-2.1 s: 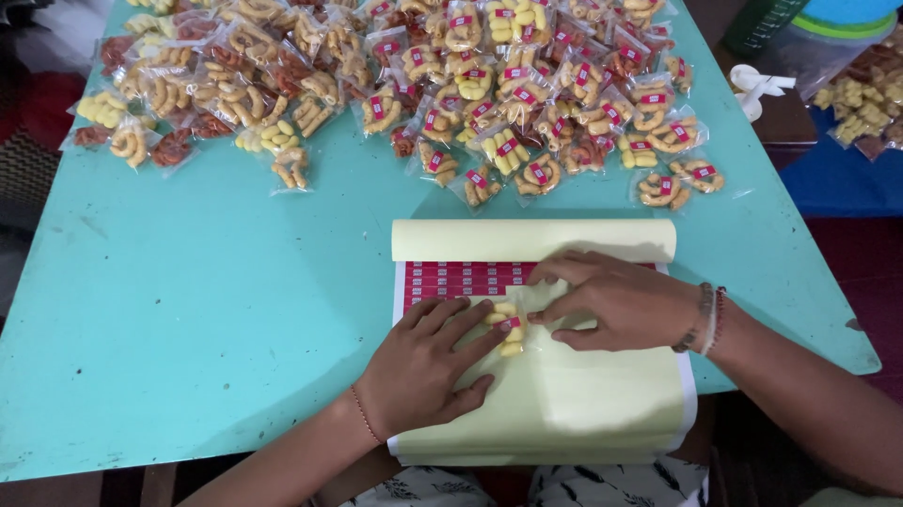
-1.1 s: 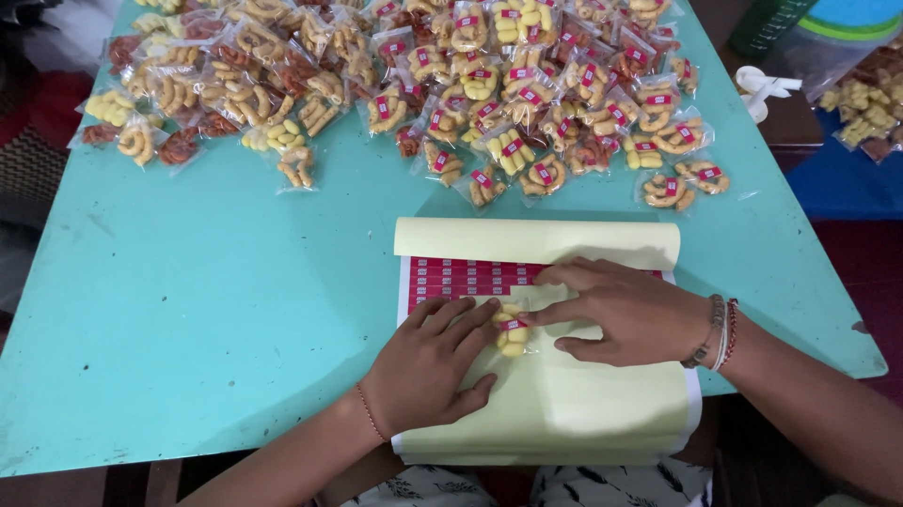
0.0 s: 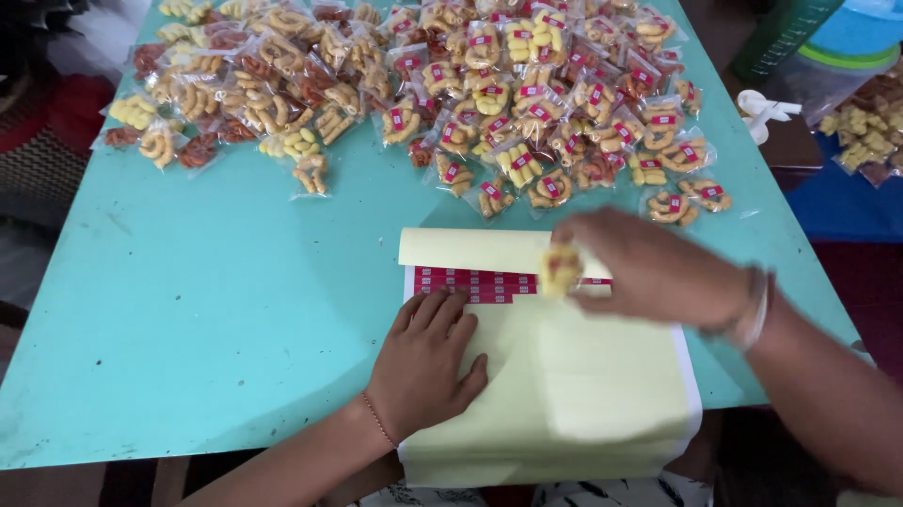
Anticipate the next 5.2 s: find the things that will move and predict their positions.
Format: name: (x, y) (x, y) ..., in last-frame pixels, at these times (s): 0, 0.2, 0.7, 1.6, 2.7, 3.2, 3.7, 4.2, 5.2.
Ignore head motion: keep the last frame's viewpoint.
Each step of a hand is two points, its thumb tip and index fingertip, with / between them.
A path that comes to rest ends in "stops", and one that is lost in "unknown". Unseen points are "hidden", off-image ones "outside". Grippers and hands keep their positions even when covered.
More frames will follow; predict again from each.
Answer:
clear packet of yellow puffs: (560, 269) (562, 127) hidden hidden hidden hidden hidden hidden hidden
clear packet of orange curls: (310, 175) (310, 175) (310, 175) (310, 175) (312, 176) (394, 211) (487, 359) (493, 344) (518, 327)
left hand: (483, 356)/(468, 327) (482, 358)/(466, 331) (481, 361)/(462, 328) (480, 356)/(459, 320) (309, 226)/(304, 200) (371, 236)/(349, 233) (458, 339)/(486, 344) (489, 356)/(496, 329) (508, 379)/(518, 341)
right hand: (575, 301)/(555, 258) (571, 152)/(559, 121) (575, 32)/(543, 6) (547, 292)/(537, 286) (542, 288)/(537, 285) (539, 289)/(551, 289) (551, 273)/(549, 278) (547, 275)/(542, 275) (544, 281)/(544, 291)

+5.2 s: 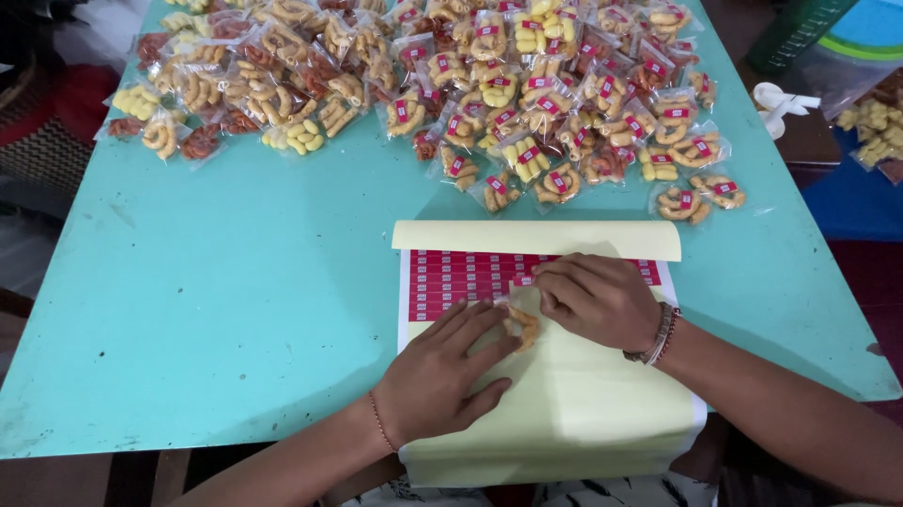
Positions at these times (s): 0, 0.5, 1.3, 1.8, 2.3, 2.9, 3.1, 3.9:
small red label sticker: (533, 276) (524, 317) stops
right hand: (547, 280)/(546, 290) (536, 315)/(542, 318) (531, 331)/(537, 321) (530, 330)/(536, 321) stops

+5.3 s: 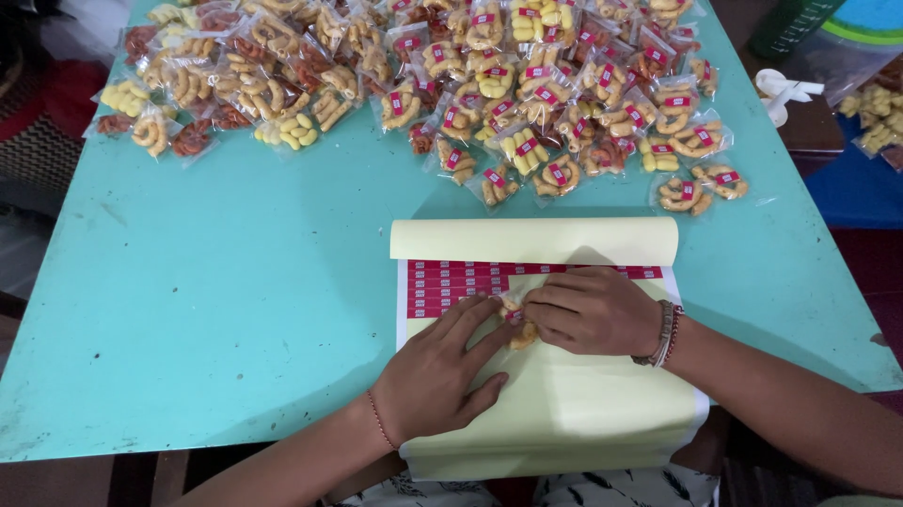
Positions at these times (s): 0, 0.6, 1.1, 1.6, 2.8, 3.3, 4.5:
clear packet of orange curls: (518, 323) (518, 323) (517, 323) (517, 323) (518, 324) (521, 327) (610, 14)
left hand: (505, 374)/(517, 323) (504, 372)/(516, 324) (503, 370)/(516, 324) (501, 369)/(514, 324) (497, 368)/(516, 325) (499, 368)/(518, 327) (502, 373)/(475, 358)
right hand: (531, 314)/(532, 314) (537, 316)/(527, 312) (551, 321)/(533, 318) (557, 332)/(531, 321) (557, 335)/(532, 322) (555, 319)/(528, 322) (611, 40)/(615, 7)

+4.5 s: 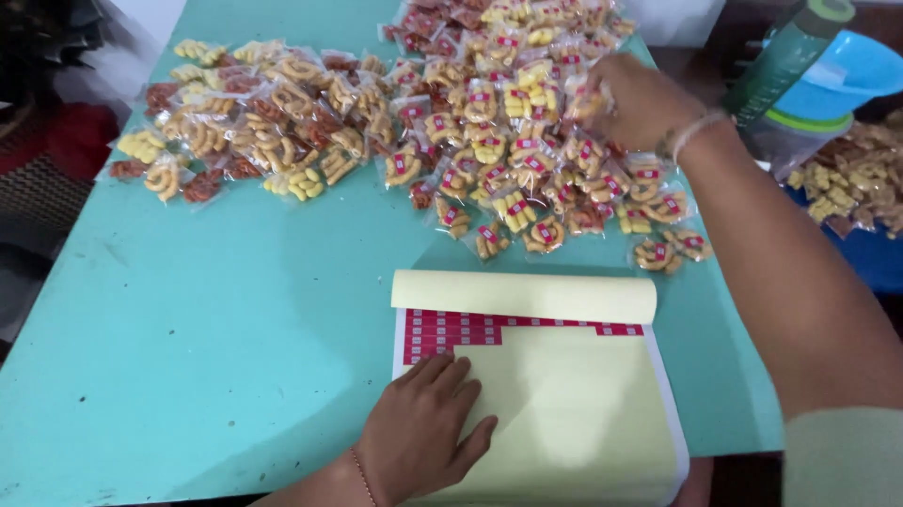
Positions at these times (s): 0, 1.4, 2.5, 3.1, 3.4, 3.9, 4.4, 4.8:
clear packet of yellow puffs: (305, 183) hidden (306, 304) (525, 432) (521, 407) stops
left hand: (494, 421)/(468, 406) (335, 201)/(314, 163) (298, 313)/(304, 291) (493, 445)/(539, 424) (505, 434)/(530, 427) (508, 452)/(529, 436) stops
right hand: (590, 122)/(592, 96) (543, 373)/(524, 329) (547, 377)/(529, 341) (544, 382)/(528, 331) (542, 375)/(516, 339) (504, 330)/(503, 340) stops

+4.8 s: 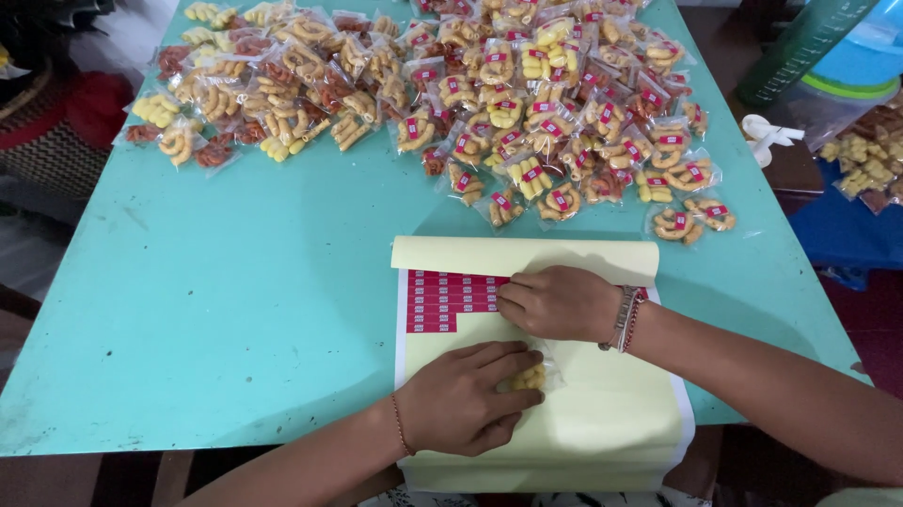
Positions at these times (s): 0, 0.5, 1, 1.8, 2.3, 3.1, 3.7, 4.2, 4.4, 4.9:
small red label sticker: hidden hidden hidden (547, 305) (529, 344) (519, 356) stops
left hand: (518, 411)/(539, 397) (518, 411)/(536, 396) (516, 407)/(535, 394) (510, 394)/(524, 342) (519, 384)/(517, 338) (527, 393)/(520, 342) (526, 390)/(513, 348) (523, 390)/(514, 355) stops
right hand: (519, 293)/(520, 308) (518, 308)/(513, 307) (516, 292)/(517, 309) (572, 313)/(554, 308) (553, 351)/(539, 345) (546, 357)/(531, 355) stops

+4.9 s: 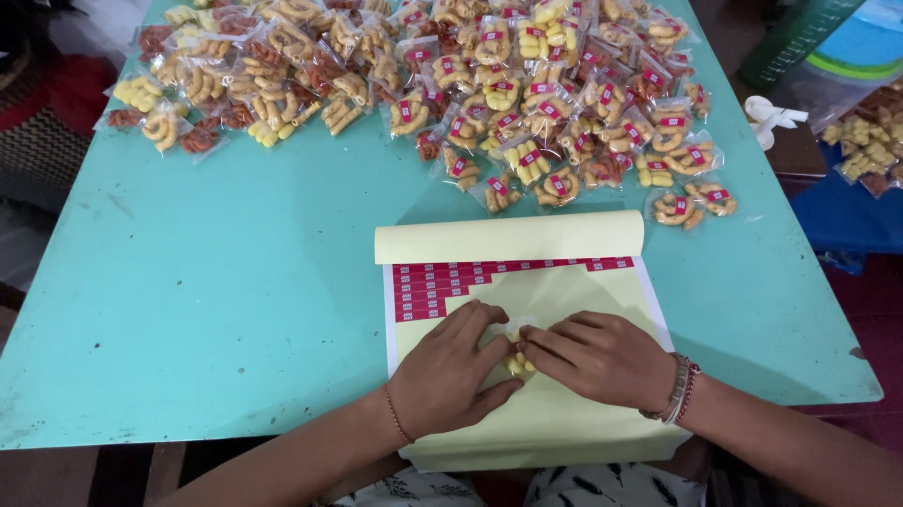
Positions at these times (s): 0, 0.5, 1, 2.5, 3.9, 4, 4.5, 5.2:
left hand: (521, 379)/(507, 349) (519, 370)/(509, 352) (519, 372)/(514, 347) (518, 374)/(507, 355) (517, 372)/(509, 353) (520, 370)/(506, 356) (517, 374)/(514, 352) (498, 378)/(518, 348)
right hand: (542, 343)/(525, 340) (543, 344)/(528, 341) (542, 342)/(532, 342) (557, 377)/(539, 353) (557, 373)/(532, 350) (559, 373)/(533, 350) (540, 384)/(526, 345) (530, 377)/(524, 347)

